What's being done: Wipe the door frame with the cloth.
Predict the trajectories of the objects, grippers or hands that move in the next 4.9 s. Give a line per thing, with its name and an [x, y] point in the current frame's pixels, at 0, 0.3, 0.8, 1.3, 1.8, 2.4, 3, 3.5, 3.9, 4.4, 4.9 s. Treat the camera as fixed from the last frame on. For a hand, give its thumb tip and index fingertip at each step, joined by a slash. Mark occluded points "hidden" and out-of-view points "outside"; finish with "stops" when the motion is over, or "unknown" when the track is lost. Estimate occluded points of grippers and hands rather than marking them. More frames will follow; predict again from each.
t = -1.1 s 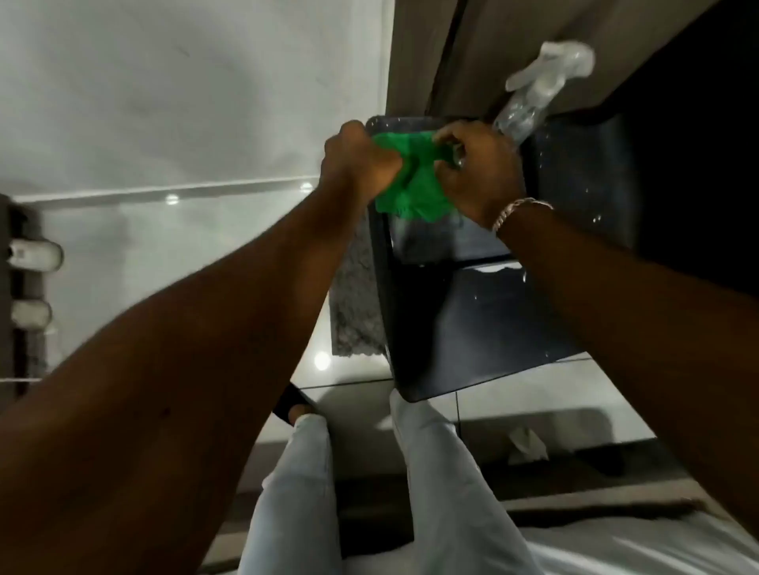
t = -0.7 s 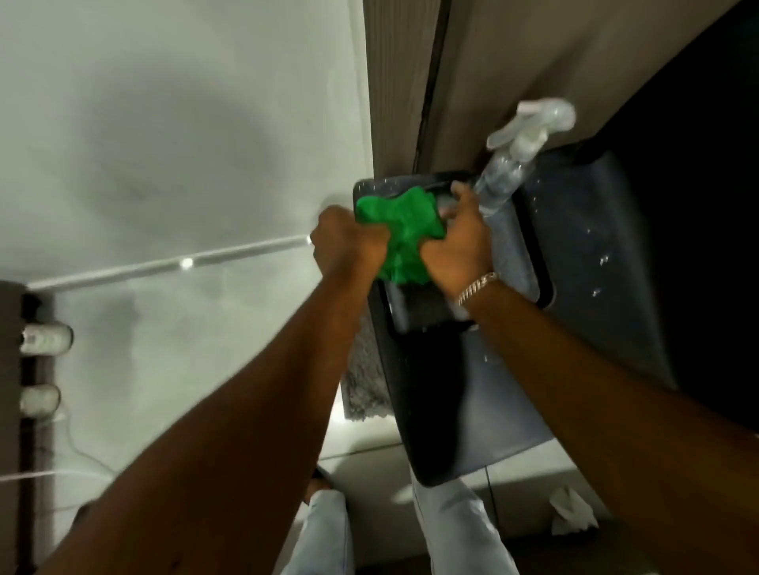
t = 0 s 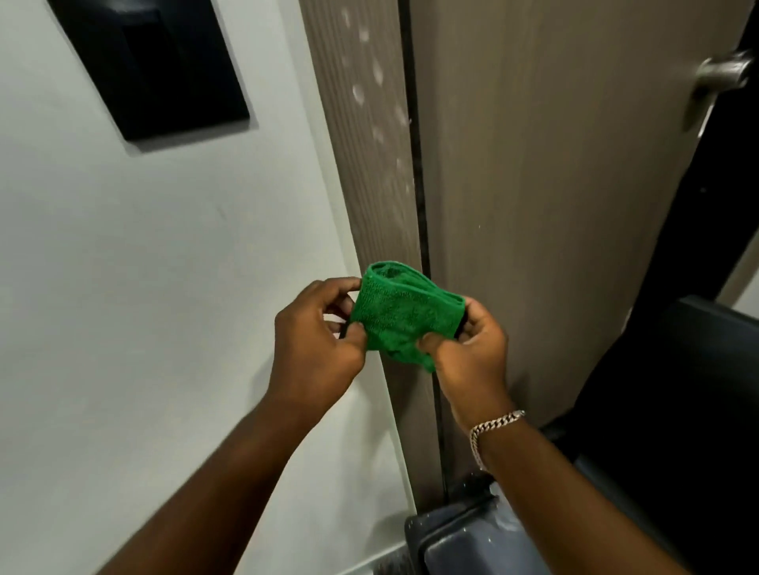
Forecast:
green cloth: [406, 314] [395, 238] [376, 233] [374, 218] [378, 224] [375, 177] [366, 99] [364, 108] [354, 75] outside [337, 30]
left hand: [355, 321]/[367, 277] [342, 239]/[348, 202] [296, 207]/[313, 145] [312, 216]/[315, 129] [314, 219]/[316, 132] [315, 219]/[315, 135] stops
right hand: [420, 336]/[434, 295] [420, 256]/[464, 222] [361, 218]/[420, 191] [361, 196]/[436, 177] [358, 197]/[433, 156] [334, 182]/[403, 120] [318, 108]/[407, 34] [308, 133]/[366, 30] [312, 68]/outside [294, 23]/outside [276, 72]/outside

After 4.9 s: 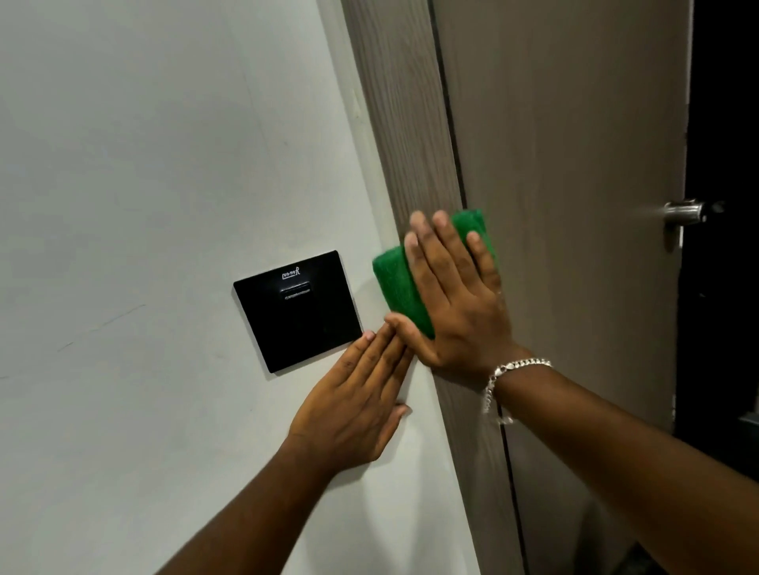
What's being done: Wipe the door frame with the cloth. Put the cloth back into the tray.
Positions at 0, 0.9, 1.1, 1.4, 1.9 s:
green cloth: [436, 275] [432, 246] [437, 265] [489, 423] outside
left hand: [407, 400]/[403, 335] [413, 270]/[379, 252] [415, 269]/[394, 275] [444, 421]/[435, 426] outside
right hand: [387, 303]/[418, 226] [444, 258]/[458, 158] [446, 291]/[468, 192] [494, 431]/[527, 340] outside

